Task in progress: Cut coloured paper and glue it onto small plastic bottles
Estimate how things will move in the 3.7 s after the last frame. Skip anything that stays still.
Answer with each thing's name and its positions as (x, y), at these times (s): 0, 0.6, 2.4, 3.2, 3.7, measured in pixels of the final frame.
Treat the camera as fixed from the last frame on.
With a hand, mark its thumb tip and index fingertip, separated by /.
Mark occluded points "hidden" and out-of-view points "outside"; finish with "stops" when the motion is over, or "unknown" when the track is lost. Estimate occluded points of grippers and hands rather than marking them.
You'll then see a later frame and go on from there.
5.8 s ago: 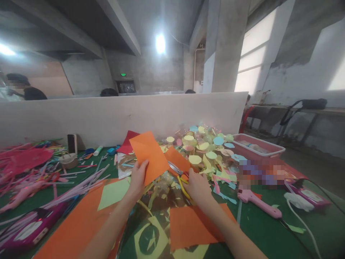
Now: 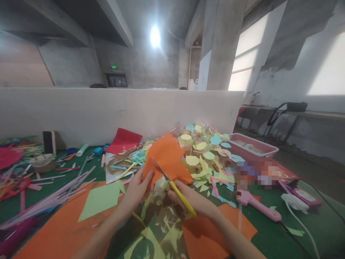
orange paper sheet: (163, 157) (169, 161) stops
scissors with yellow and red handles: (172, 184) (172, 183) (187, 180) stops
small clear plastic bottle: (159, 194) (159, 194) hidden (157, 176) (170, 178)
left hand: (155, 169)/(153, 173) (161, 173)/(160, 174) (169, 164)/(167, 156) (164, 164)/(165, 156) (176, 195)/(184, 178)
right hand: (165, 195)/(169, 195) (165, 192)/(172, 196) (187, 166)/(186, 162) (167, 182)/(165, 181) (183, 192)/(176, 190)

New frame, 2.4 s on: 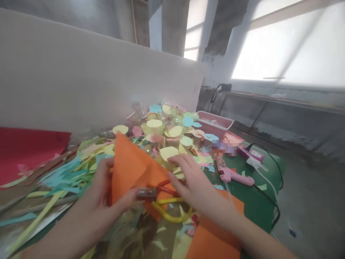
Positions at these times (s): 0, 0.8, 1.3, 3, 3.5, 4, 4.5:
small clear plastic bottle: hidden (112, 248) outside hidden hidden (177, 226) (178, 220)
pink hot glue gun: (232, 175) (232, 175) (232, 175) (229, 166) (228, 181) (209, 195) (212, 197)
left hand: (139, 187)/(131, 167) (127, 184)/(126, 166) (168, 243)/(172, 198) unknown
right hand: (170, 173)/(167, 166) (141, 215)/(137, 211) (181, 233)/(167, 236) (237, 171)/(227, 167) (226, 190)/(224, 203) (203, 208)/(200, 215) (204, 208)/(200, 215)

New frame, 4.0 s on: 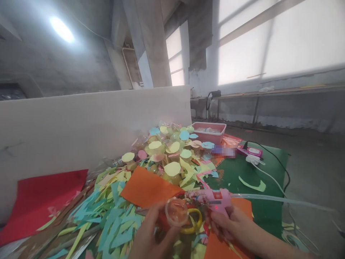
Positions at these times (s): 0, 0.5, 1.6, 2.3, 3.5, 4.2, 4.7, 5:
small clear plastic bottle: (175, 217) (175, 216) (175, 216) (164, 208) (166, 206) (170, 207) stops
pink hot glue gun: (215, 201) (218, 202) (215, 201) (217, 201) (221, 197) (203, 191) (203, 191) (207, 192)
left hand: (180, 219)/(177, 205) (179, 217)/(175, 203) (181, 217)/(177, 205) (169, 207)/(160, 199) (169, 207)/(164, 196) stops
right hand: (207, 212)/(210, 222) (208, 212)/(210, 222) (209, 210)/(216, 224) (209, 210)/(214, 226) (208, 207)/(213, 220) (195, 202)/(200, 215) (194, 202)/(203, 216) (198, 205)/(203, 218)

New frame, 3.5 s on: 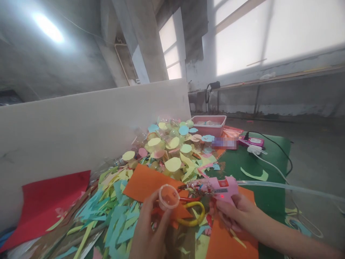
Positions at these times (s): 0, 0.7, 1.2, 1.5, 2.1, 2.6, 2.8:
pink hot glue gun: (222, 190) (203, 185) (203, 185) (207, 186) (217, 194) stops
right hand: (209, 201)/(215, 212) (195, 196)/(202, 208) (195, 196)/(204, 209) (198, 199)/(205, 211) (208, 209)/(219, 227) (207, 213)/(220, 225) (207, 212)/(220, 225)

